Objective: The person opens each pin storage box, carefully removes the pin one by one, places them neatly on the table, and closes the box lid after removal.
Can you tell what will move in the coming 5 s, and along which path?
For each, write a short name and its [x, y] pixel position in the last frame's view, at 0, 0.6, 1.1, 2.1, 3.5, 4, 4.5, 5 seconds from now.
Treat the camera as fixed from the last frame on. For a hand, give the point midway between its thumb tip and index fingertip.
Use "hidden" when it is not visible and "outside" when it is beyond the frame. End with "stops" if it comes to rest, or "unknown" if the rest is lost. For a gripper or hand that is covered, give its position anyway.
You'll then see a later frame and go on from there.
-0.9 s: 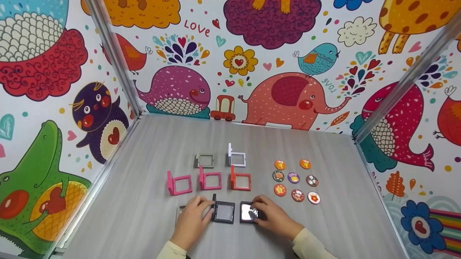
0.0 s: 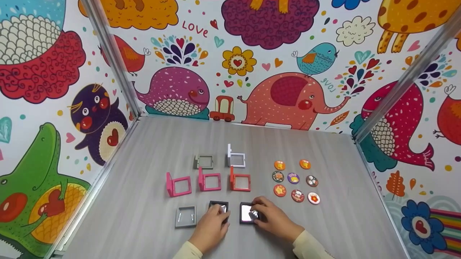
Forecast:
left hand: [229, 222] [230, 222] [230, 222] [229, 222] [163, 178] [173, 180] [188, 188] [190, 189]
right hand: [250, 220] [232, 182] [229, 181] [242, 188] stops

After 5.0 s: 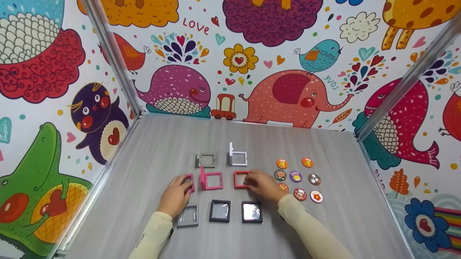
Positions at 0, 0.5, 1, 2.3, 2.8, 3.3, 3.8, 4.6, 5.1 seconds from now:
left hand: [192, 188] [192, 189] [193, 189] [192, 190] [193, 183] [200, 161] [209, 162] [219, 170] unknown
right hand: [245, 187] [222, 176] [204, 186] [220, 188] [219, 187] [220, 187] [221, 187] [222, 177] unknown

